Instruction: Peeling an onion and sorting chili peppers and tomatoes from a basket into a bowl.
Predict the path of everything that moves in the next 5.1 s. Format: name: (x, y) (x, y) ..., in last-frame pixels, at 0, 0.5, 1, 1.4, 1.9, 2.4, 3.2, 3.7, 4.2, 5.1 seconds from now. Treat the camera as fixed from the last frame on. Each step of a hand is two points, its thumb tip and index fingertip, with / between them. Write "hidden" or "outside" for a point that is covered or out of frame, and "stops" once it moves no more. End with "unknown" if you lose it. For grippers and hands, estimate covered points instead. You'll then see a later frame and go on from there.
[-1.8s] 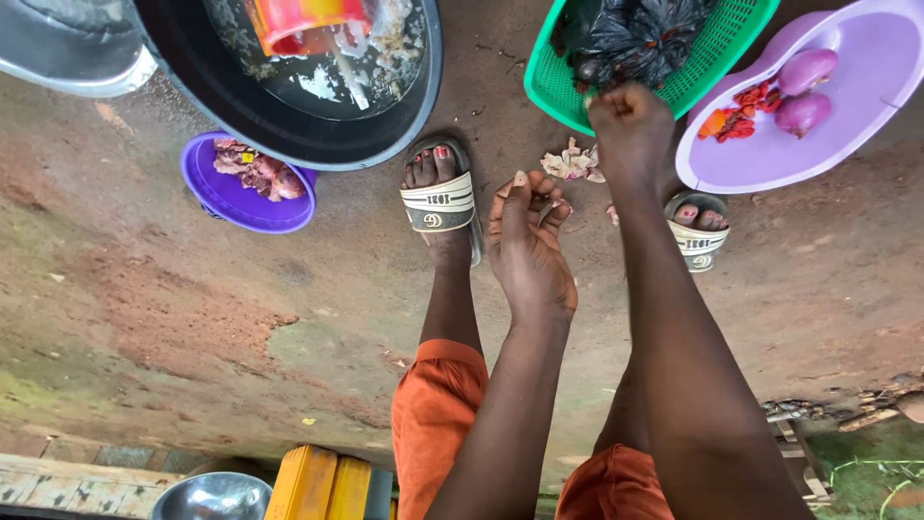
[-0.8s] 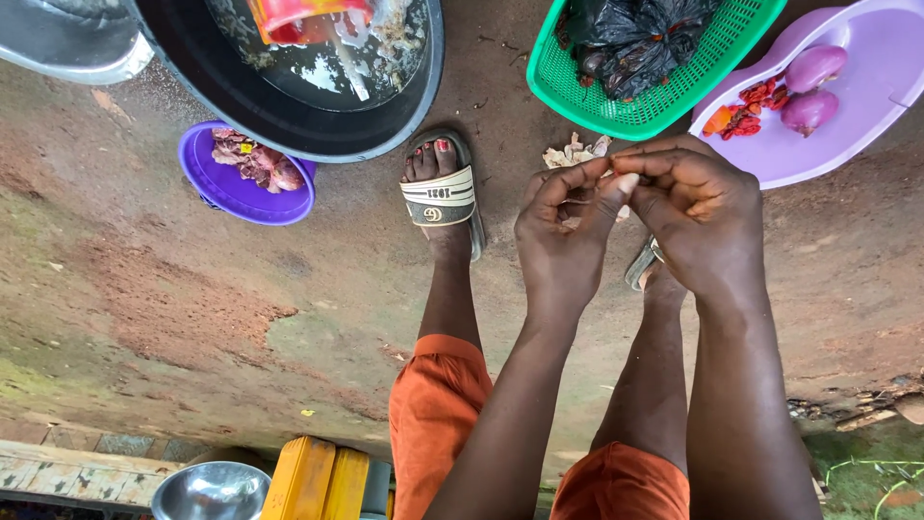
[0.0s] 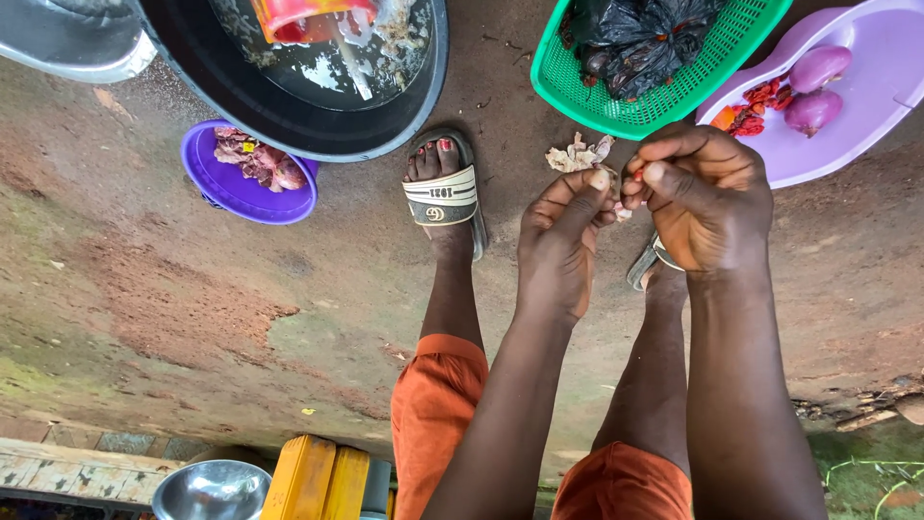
small red chili pepper: (638, 175) (709, 167) hidden hidden hidden hidden hidden hidden hidden hidden
left hand: (599, 184)/(609, 180) (579, 182)/(584, 178) (614, 199)/(625, 178) (622, 198)/(630, 198) (557, 175)/(574, 172) (551, 177)/(566, 177) (530, 204)/(516, 179) (529, 194)/(525, 169) (530, 186)/(532, 169) (540, 193)/(542, 175)
right hand: (647, 171)/(650, 155) (723, 176)/(724, 155) (705, 175)/(701, 140) (655, 193)/(648, 154) (625, 205)/(632, 181) (608, 212)/(612, 199) (643, 106)/(662, 104) (599, 81)/(614, 86) (681, 156)/(677, 161) (674, 101)/(683, 96)

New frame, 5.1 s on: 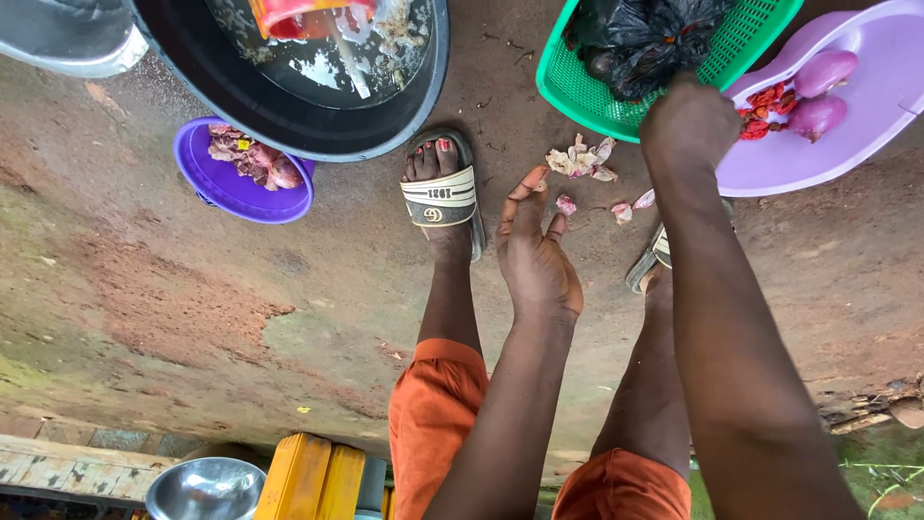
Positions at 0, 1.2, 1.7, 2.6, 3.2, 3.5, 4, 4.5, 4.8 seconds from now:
black plastic bag: (645, 42) (645, 42) (645, 42) (638, 30) (616, 128) (546, 161) (519, 162) (500, 166) (492, 157)
small red chili pepper: hidden hidden hidden hidden (651, 57) (651, 57) (632, 42) (618, 30) (611, 24)
left hand: (534, 189)/(537, 170) (531, 183)/(533, 164) (531, 183)/(533, 163) (530, 184)/(532, 164) (615, 189)/(620, 190) (538, 195)/(538, 210) (486, 206)/(490, 209) (491, 203)/(467, 206) (491, 198)/(462, 198)
right hand: (670, 96)/(679, 91) (641, 92)/(650, 97) (642, 92)/(650, 97) (670, 45)/(692, 26) (623, 212)/(636, 200) (603, 218)/(592, 202) (638, 49)/(638, 35) (590, 27)/(595, 8) (586, 34)/(590, 20)

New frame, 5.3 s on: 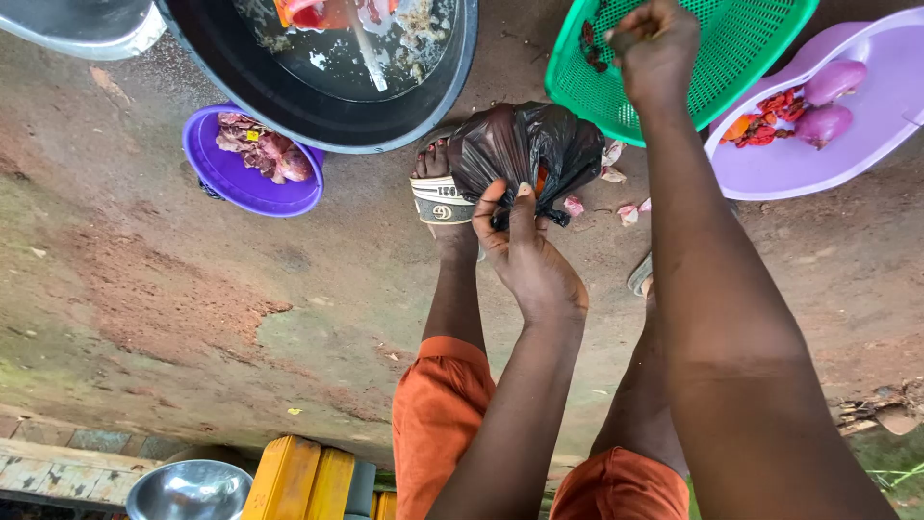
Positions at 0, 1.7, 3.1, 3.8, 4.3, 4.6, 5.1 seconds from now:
black plastic bag: (525, 156) (538, 146) (526, 149) (532, 142) (515, 164) (505, 161) (515, 172)
green plastic basket: (677, 61) (677, 61) (677, 61) (677, 61) (679, 53) (800, 38) (705, 49)
dark red chili pieces: (592, 46) (592, 46) (651, 100) hidden hidden hidden hidden
left hand: (523, 193)/(500, 187) (535, 188)/(529, 183) (531, 187)/(529, 183) (561, 180)/(567, 184) (525, 185)/(528, 206) (475, 197)/(515, 211) (468, 205)/(512, 234)
right hand: (614, 30)/(629, 25) outside (659, 93)/(664, 98) (651, 179)/(650, 174) (616, 140)/(642, 120) (895, 73)/(876, 119) (702, 136)/(706, 131)

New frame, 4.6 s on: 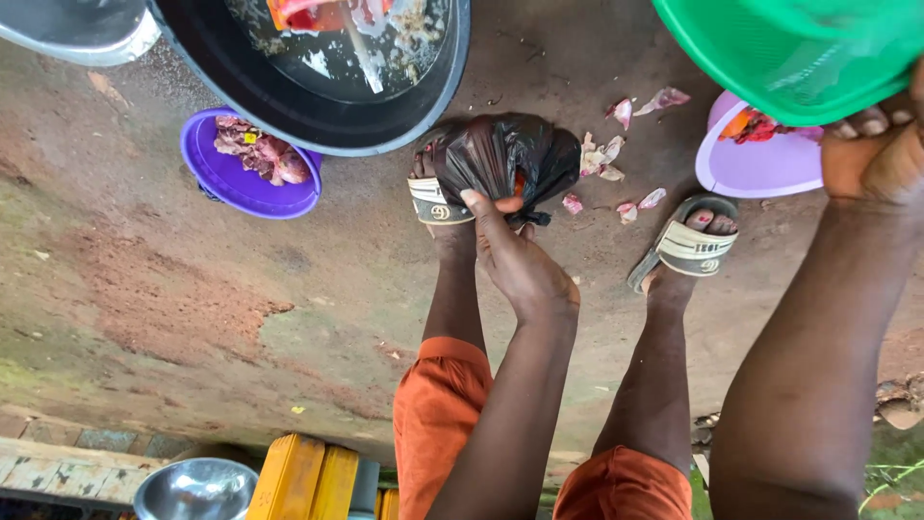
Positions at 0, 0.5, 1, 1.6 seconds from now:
black plastic bag: (505, 163) (514, 174) (561, 152) (609, 147)
green plastic basket: (794, 43) (701, 54) (661, 55) (661, 55)
left hand: (475, 198)/(515, 213) (469, 206)/(512, 234) (513, 188)/(560, 212) (604, 187)/(586, 166)
right hand: (887, 78)/(869, 123) (698, 140)/(703, 135) (620, 197)/(639, 165) (692, 54)/(682, 40)

